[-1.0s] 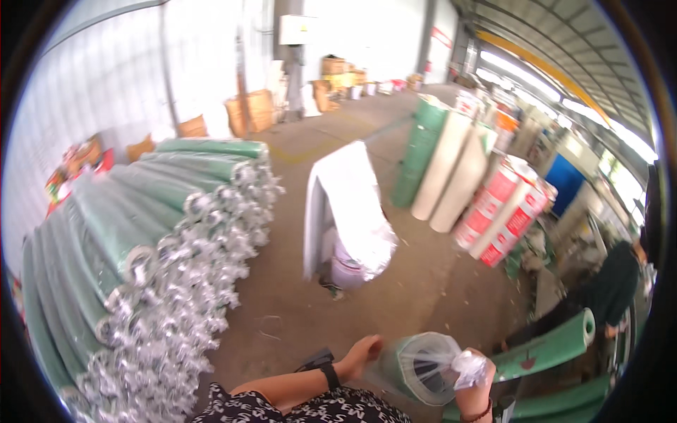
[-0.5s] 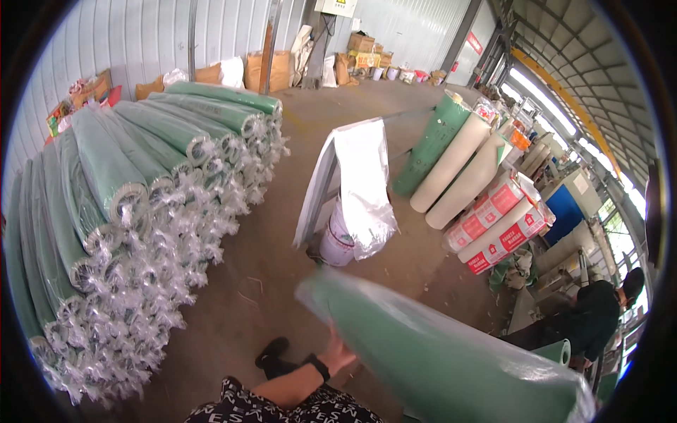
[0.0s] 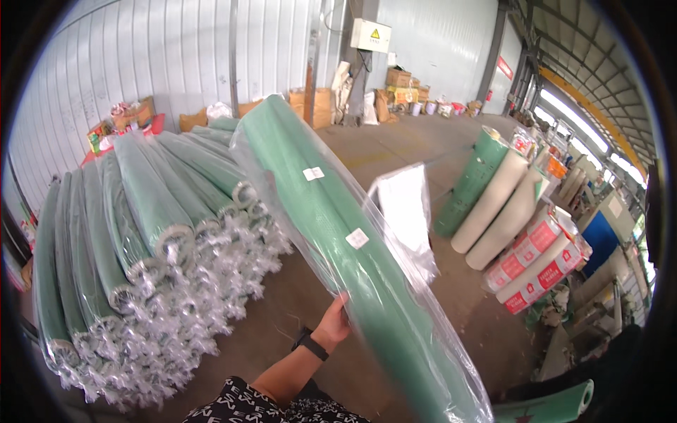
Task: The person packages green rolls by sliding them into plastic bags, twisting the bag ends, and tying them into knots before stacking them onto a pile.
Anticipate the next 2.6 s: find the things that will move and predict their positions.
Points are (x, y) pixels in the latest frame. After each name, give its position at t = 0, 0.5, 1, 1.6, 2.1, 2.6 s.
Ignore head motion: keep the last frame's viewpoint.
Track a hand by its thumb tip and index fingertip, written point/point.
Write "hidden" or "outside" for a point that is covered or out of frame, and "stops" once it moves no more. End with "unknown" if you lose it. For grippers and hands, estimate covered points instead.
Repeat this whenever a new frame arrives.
green roll wrapped in clear plastic: (354, 252) (314, 156) (271, 136) stops
empty clear plastic bag: (405, 217) (405, 217) (405, 217) (384, 234) (387, 232) (333, 252)
left hand: (343, 290)/(359, 287) (269, 132)/(280, 134) (303, 279)/(306, 288) (338, 268)/(339, 274) (332, 286)/(331, 291) (315, 240)/(333, 260)
right hand: outside (397, 237)/(396, 232) (350, 233)/(346, 236) (410, 274)/(418, 283) (423, 269)/(423, 271) (328, 296)/(323, 292)

